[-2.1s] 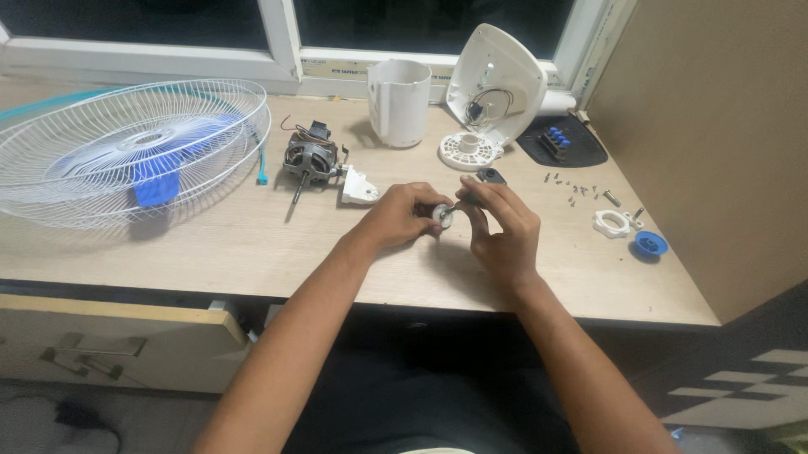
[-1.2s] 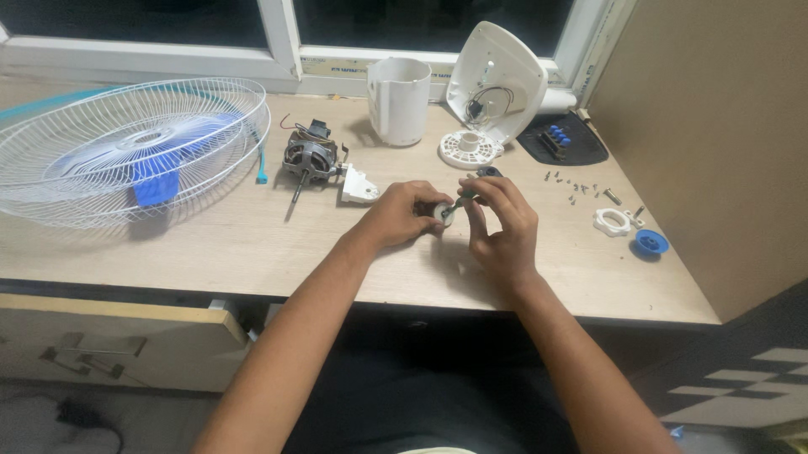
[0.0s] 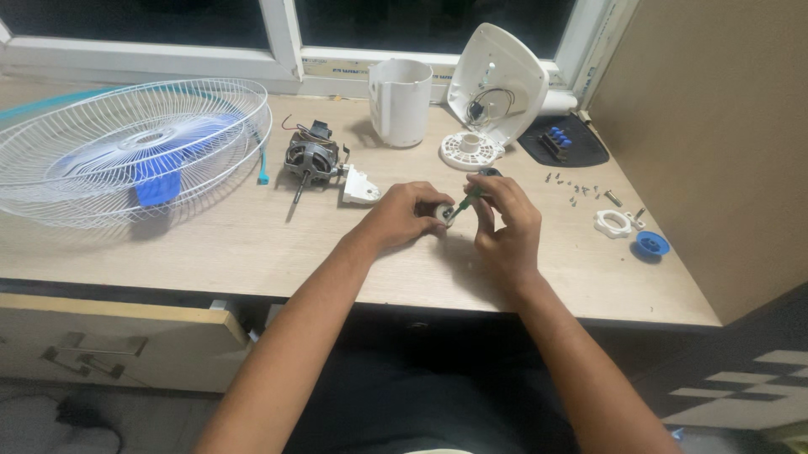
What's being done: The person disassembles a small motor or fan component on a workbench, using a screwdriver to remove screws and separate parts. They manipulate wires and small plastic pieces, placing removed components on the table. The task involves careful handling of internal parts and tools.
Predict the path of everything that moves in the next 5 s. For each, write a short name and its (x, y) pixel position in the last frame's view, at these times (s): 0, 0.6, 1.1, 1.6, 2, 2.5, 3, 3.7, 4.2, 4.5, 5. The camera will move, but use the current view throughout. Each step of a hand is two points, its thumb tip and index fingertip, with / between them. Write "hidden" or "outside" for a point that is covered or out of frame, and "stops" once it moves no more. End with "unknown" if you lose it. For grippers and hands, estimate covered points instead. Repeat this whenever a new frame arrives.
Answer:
green-handled screwdriver: (467, 202) (489, 190) (473, 210) hidden hidden hidden hidden (472, 206) stops
left hand: (445, 225)/(456, 204) (445, 220)/(453, 200) (442, 208)/(451, 189) (441, 223)/(459, 200) (446, 227)/(459, 201) (451, 230)/(456, 208) (450, 230)/(452, 210) (442, 199)/(447, 208) (445, 189)/(443, 208) (443, 188)/(439, 211) (449, 198)/(437, 222)
right hand: (475, 197)/(472, 172) (486, 194)/(494, 191) (477, 224)/(487, 219) (452, 224)/(449, 202) (448, 227)/(450, 211) (452, 229)/(453, 212) (453, 231)/(454, 214) (469, 224)/(463, 214) (461, 224)/(461, 222) (461, 220)/(463, 204) (445, 231)/(445, 212)

